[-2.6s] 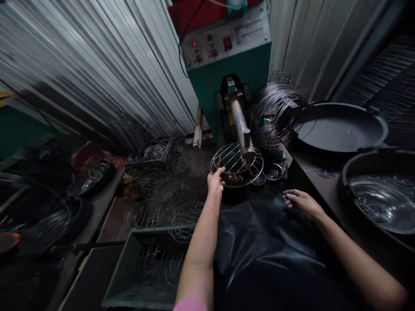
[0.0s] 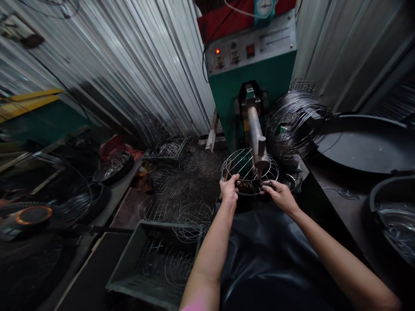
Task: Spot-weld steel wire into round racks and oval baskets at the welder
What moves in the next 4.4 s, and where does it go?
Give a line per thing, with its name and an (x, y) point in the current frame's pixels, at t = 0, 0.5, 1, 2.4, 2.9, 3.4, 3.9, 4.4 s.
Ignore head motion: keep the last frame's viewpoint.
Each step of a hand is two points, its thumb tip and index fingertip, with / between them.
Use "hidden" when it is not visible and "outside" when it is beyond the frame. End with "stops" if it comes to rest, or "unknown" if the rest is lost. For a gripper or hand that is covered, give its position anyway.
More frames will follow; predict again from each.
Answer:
round wire rack: (250, 171) (250, 174) (247, 180) (250, 176) (248, 171) (250, 172) stops
left hand: (239, 172)/(229, 175) (227, 165)/(225, 170) (230, 178)/(224, 184) (234, 178)/(227, 180) (233, 173)/(226, 174) (236, 172)/(229, 174) (238, 169)/(232, 174) (235, 163)/(230, 169)
right hand: (262, 186)/(261, 186) (294, 222)/(290, 220) (301, 222)/(296, 217) (263, 194)/(261, 193) (260, 186)/(259, 186) (261, 186)/(260, 187) (261, 182)/(261, 184) (289, 216)/(285, 213)

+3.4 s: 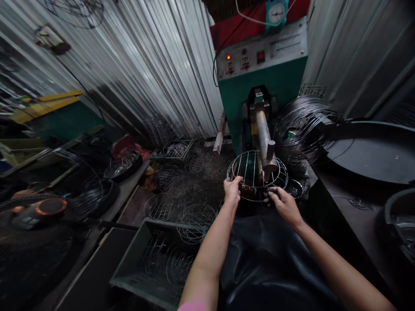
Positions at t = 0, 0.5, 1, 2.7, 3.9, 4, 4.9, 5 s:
left hand: (242, 175)/(235, 177) (244, 173)/(238, 177) (241, 166)/(236, 172) unknown
right hand: (268, 191)/(266, 192) (268, 187)/(267, 189) (296, 224)/(292, 220) (269, 193)/(268, 193) (278, 193)/(276, 192) (295, 215)/(291, 212) (263, 199)/(259, 198) (266, 199)/(262, 199)

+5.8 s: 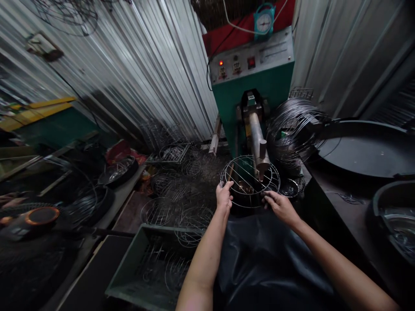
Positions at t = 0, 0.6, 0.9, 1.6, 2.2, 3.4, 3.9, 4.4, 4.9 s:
handful of short bent wire pieces: hidden hidden hidden hidden hidden outside (360, 223) (320, 233) (314, 239)
right hand: (264, 195)/(260, 196) (265, 190)/(261, 191) (263, 187)/(261, 190) (263, 186)/(259, 188) outside outside/(404, 232) (360, 220)/(356, 218) (317, 231)/(318, 229) (312, 236)/(310, 235)

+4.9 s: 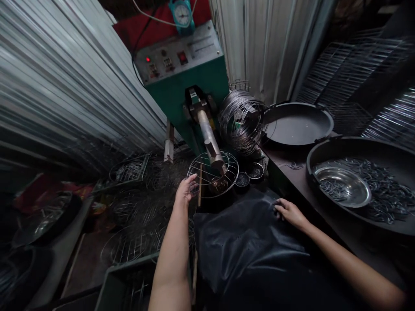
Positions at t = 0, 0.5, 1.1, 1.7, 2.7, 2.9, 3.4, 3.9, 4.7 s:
right hand: (274, 206)/(273, 205) (228, 178)/(227, 177) (223, 181)/(225, 182) (223, 183)/(225, 184) (224, 180)/(225, 180) (223, 179)/(224, 179) (222, 177)/(224, 179) (235, 178)/(234, 176) (220, 183)/(221, 184)

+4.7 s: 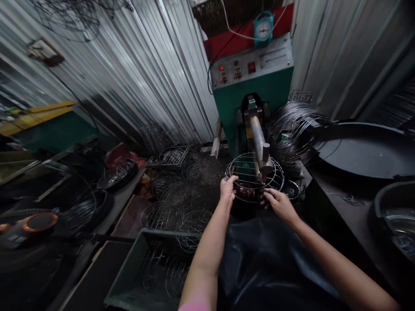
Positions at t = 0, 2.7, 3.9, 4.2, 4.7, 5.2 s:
round wire rack: (254, 178) (256, 175) (250, 180) (255, 187) (250, 181) (252, 182)
left hand: (238, 176)/(234, 178) (227, 177)/(229, 180) (232, 177)/(228, 182) (234, 185)/(231, 190) (232, 183)/(226, 188) (234, 181)/(228, 186)

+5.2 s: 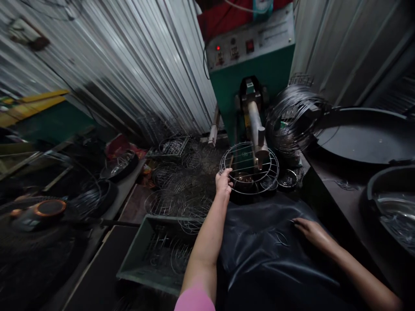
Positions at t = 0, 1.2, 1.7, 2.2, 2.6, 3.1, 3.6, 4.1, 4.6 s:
left hand: (231, 167)/(225, 172) (230, 162)/(225, 168) (232, 163)/(227, 167) (233, 162)/(228, 166) (229, 158)/(228, 166) (228, 164)/(223, 169) (235, 161)/(230, 166) stops
right hand: (295, 224)/(291, 223) (264, 176)/(263, 176) (262, 178)/(262, 179) (263, 175)/(263, 176) (270, 177)/(267, 176) (250, 184)/(247, 183) (261, 179)/(258, 180) (262, 175)/(260, 177) (261, 174)/(260, 177)

